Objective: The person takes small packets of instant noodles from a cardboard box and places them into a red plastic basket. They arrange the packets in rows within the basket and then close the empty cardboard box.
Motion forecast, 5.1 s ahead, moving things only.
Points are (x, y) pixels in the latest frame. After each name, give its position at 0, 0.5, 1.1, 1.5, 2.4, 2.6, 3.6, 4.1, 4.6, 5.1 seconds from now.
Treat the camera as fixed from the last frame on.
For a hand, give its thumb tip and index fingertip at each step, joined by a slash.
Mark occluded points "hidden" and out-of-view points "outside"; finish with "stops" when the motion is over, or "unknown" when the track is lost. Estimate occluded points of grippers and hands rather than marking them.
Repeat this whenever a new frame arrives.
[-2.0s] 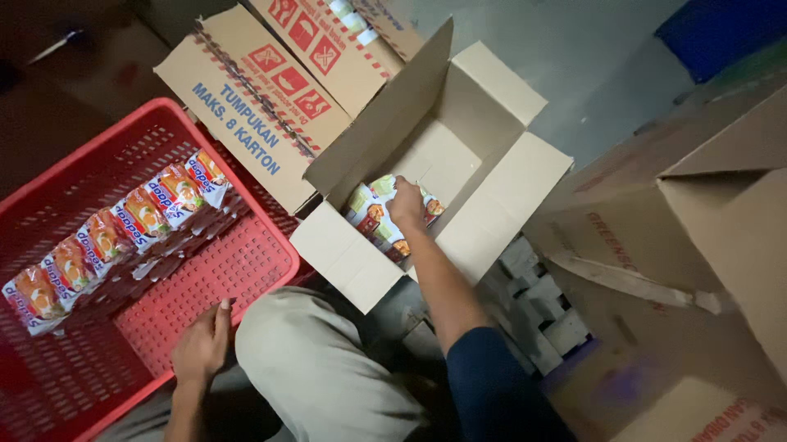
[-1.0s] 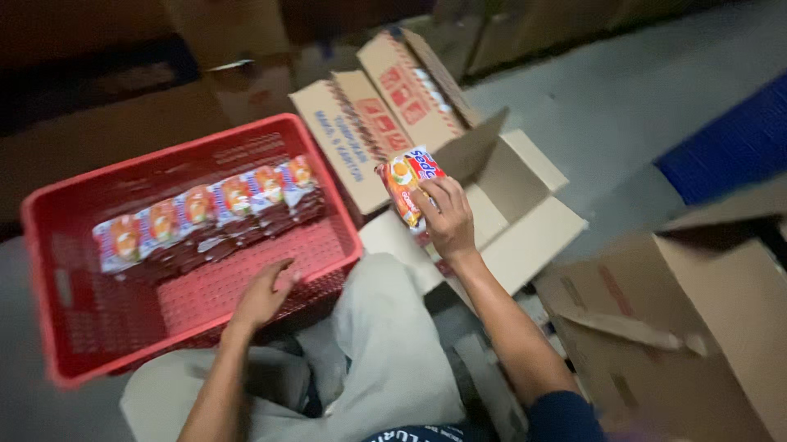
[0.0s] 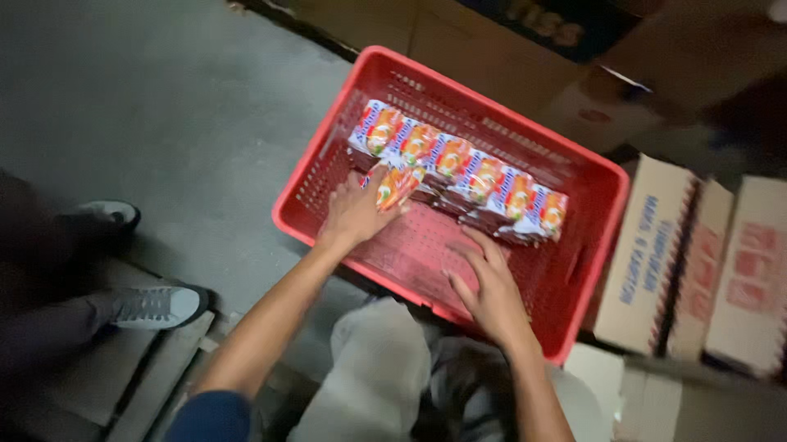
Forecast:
orange and white noodle packet: (393, 184) (374, 127) (368, 121) (371, 119) (375, 124) stops
orange and white noodle packet: hidden hidden hidden hidden hidden outside (593, 414) (603, 415) (721, 408) (561, 325)
left hand: (404, 216)/(386, 174) (400, 150)/(382, 124) (404, 137)/(390, 109) (375, 146)/(397, 110) (471, 287)/(476, 257) (445, 306)/(454, 277) (396, 264)/(392, 262) (417, 273)/(415, 252) (401, 279)/(402, 254) (465, 355)/(501, 292)
right hand: (452, 278)/(448, 252) (447, 296)/(452, 265) (451, 313)/(455, 275) (451, 306)/(457, 275) outside/(644, 424) outside (567, 413)/(591, 397) (603, 429)/(636, 410) outside (580, 375)/(574, 380)

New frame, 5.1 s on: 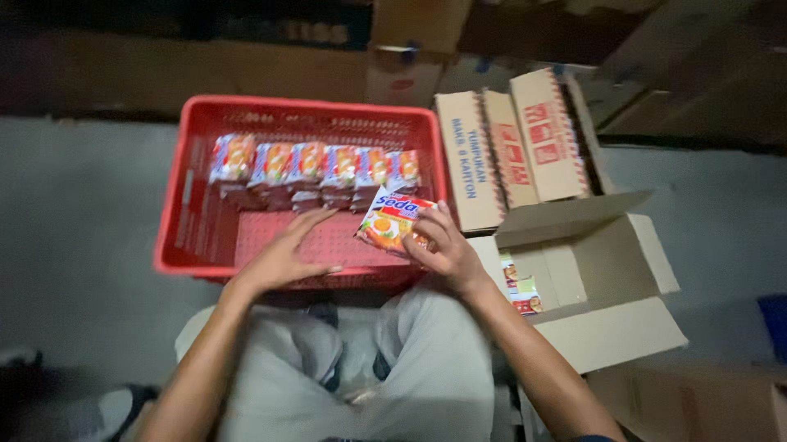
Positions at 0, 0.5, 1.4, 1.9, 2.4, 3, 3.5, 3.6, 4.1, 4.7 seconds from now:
orange and white noodle packet: (397, 222) (328, 242) (267, 166) (267, 158) (267, 156) (269, 164) stops
left hand: (335, 276)/(337, 218) (324, 291)/(322, 219) (285, 172)/(254, 157) (282, 157)/(263, 143) (281, 152)/(263, 144) (343, 204)/(336, 195) (375, 246)/(370, 228) (371, 254)/(364, 236) (349, 266)/(349, 246) (335, 263)/(337, 247)
right hand: (411, 242)/(406, 246) (347, 254)/(343, 247) (321, 212)/(320, 194) (325, 221)/(324, 201) (322, 221)/(322, 204) (349, 223)/(346, 207) (537, 294)/(532, 280) (540, 298)/(541, 283) (510, 275)/(522, 270) (484, 279)/(501, 273)

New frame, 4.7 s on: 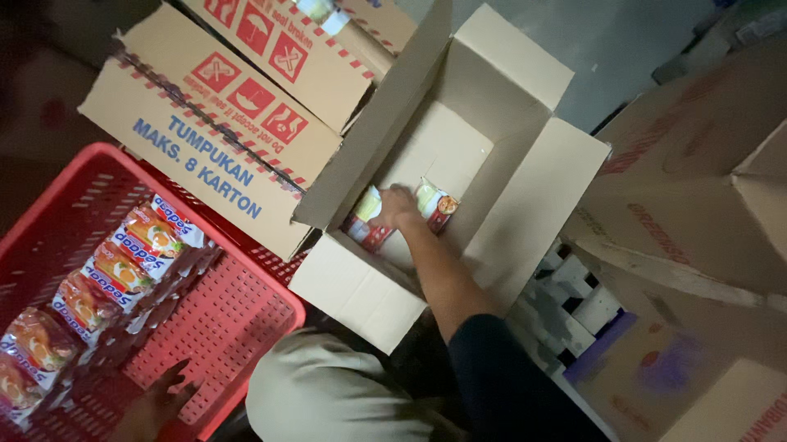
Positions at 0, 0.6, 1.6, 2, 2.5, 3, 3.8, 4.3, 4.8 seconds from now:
orange and white noodle packet: (369, 217) (402, 207) (174, 344) (116, 320) (117, 282) (173, 222) (74, 293) stops
orange and white noodle packet: (433, 206) (433, 206) (433, 206) (433, 206) (433, 206) (433, 206) (433, 206) (433, 206) (388, 232)
left hand: (205, 386)/(198, 357) (203, 386)/(196, 354) outside/(113, 401) (92, 378)/(63, 376) (104, 315)/(53, 324) (147, 258)/(100, 250) (114, 365)/(67, 368) (193, 367)/(199, 354) (190, 428)/(203, 404)
right hand: (367, 234)/(381, 203) (421, 227)/(393, 215) (198, 354)/(178, 319) (193, 395)/(187, 360) (197, 414)/(187, 379) (246, 430)/(235, 387) (141, 427)/(138, 402) (277, 311)/(275, 305) (387, 222)/(398, 199)

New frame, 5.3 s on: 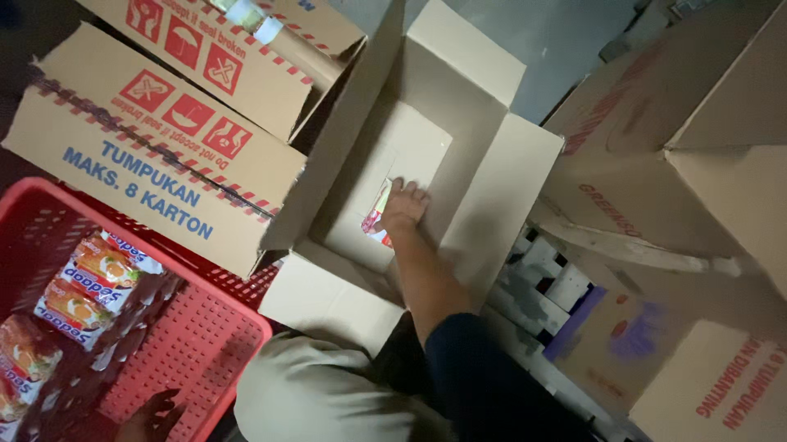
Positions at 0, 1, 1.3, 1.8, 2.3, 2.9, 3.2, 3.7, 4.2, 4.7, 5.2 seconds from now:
orange and white noodle packet: (386, 212) (344, 237) (208, 378) outside outside (18, 379) (27, 334) (34, 318) (40, 314) stops
left hand: (189, 404)/(185, 388) (165, 407)/(163, 379) outside/(104, 421) outside outside (50, 373)/outside (45, 324)/(18, 351) (53, 311)/(12, 328) (86, 303)/(7, 315) (81, 301)/(11, 313) (9, 361)/outside
right hand: (373, 239)/(402, 183) (364, 274)/(367, 276) (254, 404)/(261, 392) outside (174, 399)/(122, 380) outside/(105, 407) outside/(118, 410) outside/(110, 422) outside/(97, 428) outside/(85, 436) outside

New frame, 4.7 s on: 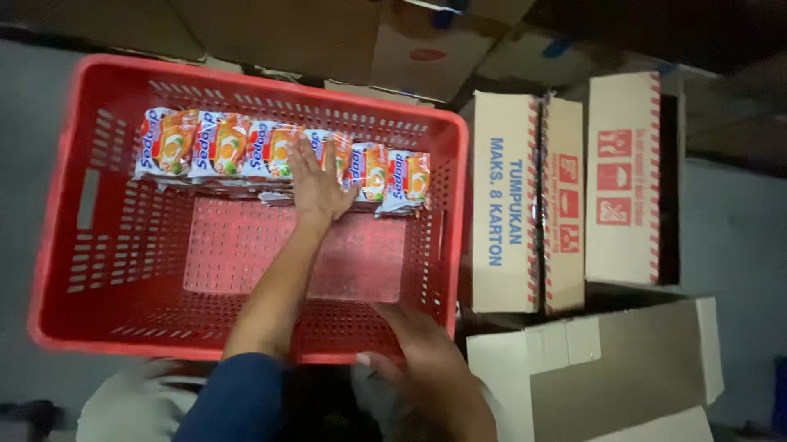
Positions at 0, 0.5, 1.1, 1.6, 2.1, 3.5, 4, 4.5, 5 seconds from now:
cardboard noodle box: (603, 374) (603, 374) (589, 365) (597, 364) (611, 381) (616, 366) (649, 348) (657, 345) (668, 356)
left hand: (362, 187)/(331, 144) (369, 208)/(349, 167) (475, 336)/(493, 294) (491, 348)/(500, 305) (581, 404)/(591, 367) (518, 436)/(554, 402) (551, 376)/(558, 351) (557, 354)/(558, 336) (590, 390)/(593, 360)
right hand: (362, 362)/(371, 312) (376, 354)/(388, 305) outside/(555, 412) outside/(533, 426) outside (522, 435)/(554, 416) (588, 425)/(608, 401) (577, 426)/(611, 403) (610, 421)/(667, 440)

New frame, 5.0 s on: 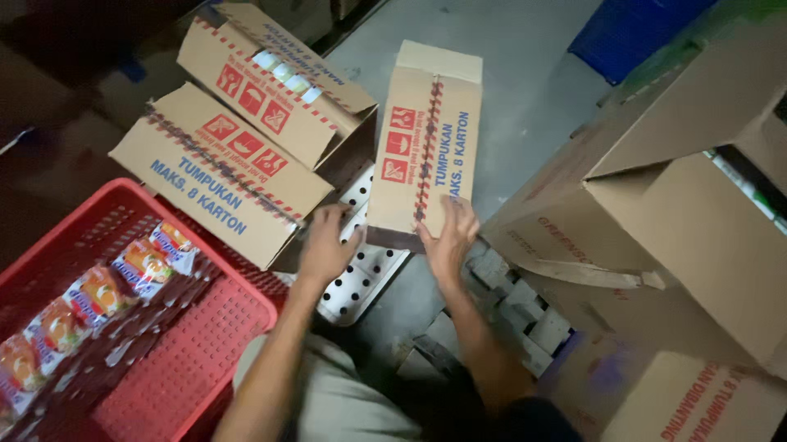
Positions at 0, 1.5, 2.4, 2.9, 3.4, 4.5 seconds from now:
cardboard noodle box: (427, 150) (491, 173) (471, 190) (460, 198) stops
taped cardboard noodle box: (221, 172) (221, 172) (221, 172) (221, 172) (226, 177) (235, 188)
left hand: (361, 234)/(351, 214) (451, 253)/(432, 207) (404, 223)/(393, 199) (263, 244)/(228, 242) (266, 241)/(233, 248) (307, 253)/(251, 258)
right hand: (418, 229)/(445, 202) (504, 229)/(515, 237) (511, 228)/(539, 247) (343, 215)/(349, 197) (309, 192)/(320, 194) (314, 201)/(333, 200)

